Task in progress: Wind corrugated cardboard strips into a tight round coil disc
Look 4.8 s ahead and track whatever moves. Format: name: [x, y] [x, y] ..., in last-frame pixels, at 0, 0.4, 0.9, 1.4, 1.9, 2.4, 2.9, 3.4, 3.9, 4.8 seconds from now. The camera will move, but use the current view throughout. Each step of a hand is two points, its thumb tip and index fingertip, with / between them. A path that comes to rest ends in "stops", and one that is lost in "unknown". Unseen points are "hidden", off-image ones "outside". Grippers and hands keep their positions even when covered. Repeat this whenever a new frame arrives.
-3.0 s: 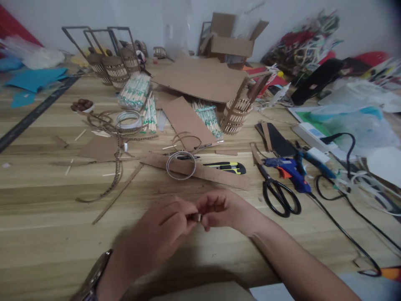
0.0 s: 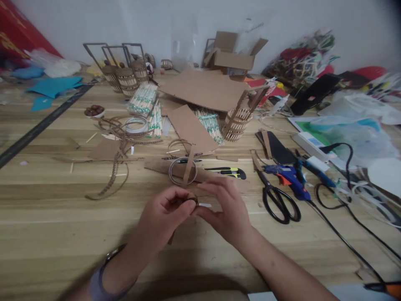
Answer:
small coiled cardboard disc: [194, 203] [205, 228] [198, 226] [183, 206] [184, 204] [186, 206] [179, 204] [178, 204] hidden hidden
long narrow corrugated cardboard strip: [186, 180] [205, 197] [206, 192] [231, 193] [197, 201] [194, 202] [191, 207] [205, 212] [192, 193] [169, 182]
black scissors: [273, 193] [273, 193] [273, 193] [273, 193] [273, 193] [273, 193] [273, 193] [273, 193] [273, 193] [268, 214]
left hand: [195, 203]/[195, 202] [202, 230]/[205, 234] [197, 231]/[197, 233] [181, 209]/[182, 209] [182, 207]/[187, 205] [184, 210]/[189, 206] [179, 206]/[183, 207] [176, 204]/[184, 205] [192, 233]/[188, 226] [181, 203]/[182, 184]
right hand: [193, 201]/[198, 187] [214, 172]/[204, 171] [229, 162]/[218, 165] [239, 161]/[236, 163] [193, 207]/[185, 198] [190, 209]/[188, 203] [191, 220]/[187, 225] [197, 236]/[195, 247] [197, 258]/[188, 256] [265, 223]/[260, 200]

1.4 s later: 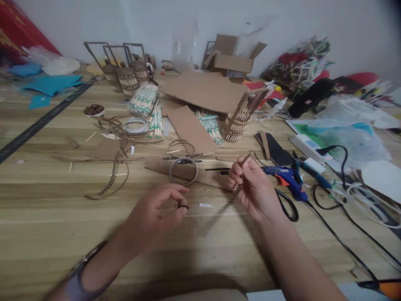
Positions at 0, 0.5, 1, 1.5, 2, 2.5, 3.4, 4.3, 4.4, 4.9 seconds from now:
long narrow corrugated cardboard strip: [233, 192] [203, 201] [202, 204] [197, 210] [209, 214] [193, 194] [172, 183] [152, 171] stops
black scissors: [279, 196] [279, 196] [279, 196] [279, 196] [279, 196] [279, 196] [266, 214] [201, 231] stops
left hand: [182, 209]/[183, 209] [183, 207]/[188, 205] [185, 210]/[190, 205] [179, 205]/[183, 207] [176, 204]/[183, 205] [193, 232]/[189, 225] [182, 202]/[182, 184] [176, 198]/[168, 178] [176, 198]/[169, 179] [178, 199]/[172, 179]
right hand: [240, 161]/[237, 164] [194, 207]/[186, 198] [191, 209]/[189, 203] [192, 219]/[188, 224] [198, 235]/[196, 246] [198, 257]/[189, 256] [264, 222]/[259, 200] [182, 253]/[183, 216] [182, 251]/[183, 217] [178, 251]/[189, 231]

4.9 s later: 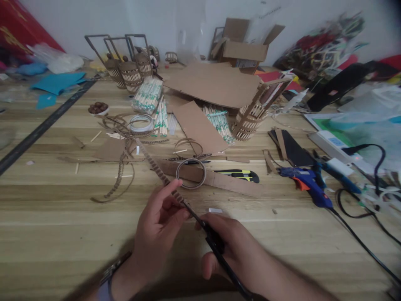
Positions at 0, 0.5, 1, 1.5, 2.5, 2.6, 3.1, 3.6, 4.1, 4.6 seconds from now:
long narrow corrugated cardboard strip: [161, 175] [163, 174] [168, 176] [176, 187] [175, 191] [171, 189] [174, 191] [171, 188] [181, 197] [178, 193]
left hand: [188, 207]/[180, 183] [188, 208]/[181, 182] [193, 214]/[187, 186] [180, 196]/[179, 202] [186, 200]/[183, 211] [186, 201]/[183, 213] [190, 203]/[187, 216] [191, 204]/[188, 214] [188, 203]/[186, 213] [195, 211]/[194, 217]

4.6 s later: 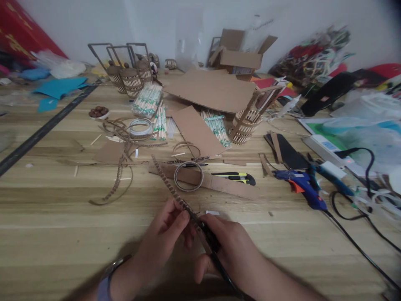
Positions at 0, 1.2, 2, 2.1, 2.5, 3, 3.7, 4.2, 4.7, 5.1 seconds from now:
small coiled cardboard disc: hidden [183, 210] [183, 210] [183, 210] [183, 209] [200, 214] [201, 219] stops
long narrow corrugated cardboard strip: [175, 195] [247, 197] [226, 197] [224, 197] [212, 197] [221, 211] [218, 221] [216, 220] [212, 222] [227, 214]
black scissors: [211, 243] [281, 210] stops
thin cardboard offcut sliver: hidden [184, 200] [191, 209] stops
left hand: [192, 213]/[191, 219] [164, 196]/[171, 197] [191, 203]/[192, 195] [184, 212]/[184, 208] [181, 214]/[186, 211] [202, 219]/[200, 215] [202, 213]/[198, 212] [200, 212]/[196, 210] [203, 216]/[196, 213] [204, 214]/[194, 212]
right hand: [183, 268]/[196, 241] [244, 210]/[237, 202] unknown

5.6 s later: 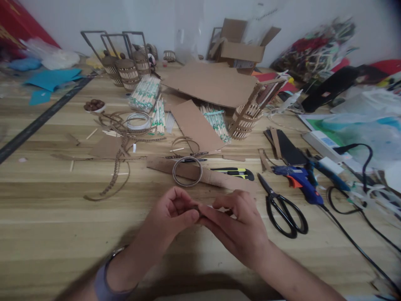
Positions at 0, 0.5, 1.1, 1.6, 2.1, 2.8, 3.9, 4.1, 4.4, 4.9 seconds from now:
small coiled cardboard disc: [199, 216] [201, 216] [204, 225] [203, 214] [201, 213] [206, 223] [199, 211] [200, 211] [197, 212] [199, 217]
long narrow corrugated cardboard strip: [227, 211] [228, 205] [225, 202] [218, 200] [217, 199] [234, 199] [281, 232] [281, 242] [254, 262] [265, 255]
left hand: [203, 212]/[188, 204] [200, 212]/[196, 198] [207, 230]/[209, 225] [204, 218]/[196, 209] [204, 223]/[199, 215] [207, 234]/[208, 217] [204, 221]/[205, 203] [202, 214]/[203, 201] [200, 209]/[200, 201] [201, 216]/[199, 206]
right hand: [202, 213]/[200, 208] [206, 217]/[202, 211] [204, 223]/[196, 220] [212, 221]/[206, 217] [217, 226]/[202, 217] [220, 228]/[212, 233] [205, 220]/[206, 220] [203, 219]/[204, 221] [202, 224]/[202, 226] [203, 221]/[205, 222]

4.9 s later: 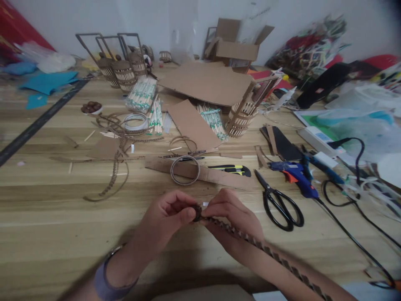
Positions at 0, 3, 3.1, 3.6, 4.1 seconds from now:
small coiled cardboard disc: [197, 213] [248, 182] [219, 165] [166, 178] [177, 190]
long narrow corrugated cardboard strip: [260, 246] hidden hidden [116, 85] [200, 149]
thin roll of white tape: [185, 170] [251, 174] [227, 159] [189, 179] [210, 183]
long tapered flat cardboard piece: [200, 174] [200, 174] [200, 174] [211, 173] [200, 170]
left hand: [199, 212]/[197, 203] [274, 211]/[265, 186] [237, 179]/[234, 162] [167, 183]/[175, 170] [183, 199]/[188, 189]
right hand: [201, 216]/[202, 217] [164, 227]/[164, 202] [157, 246]/[158, 207] [227, 214]/[223, 191] [224, 193]/[213, 197]

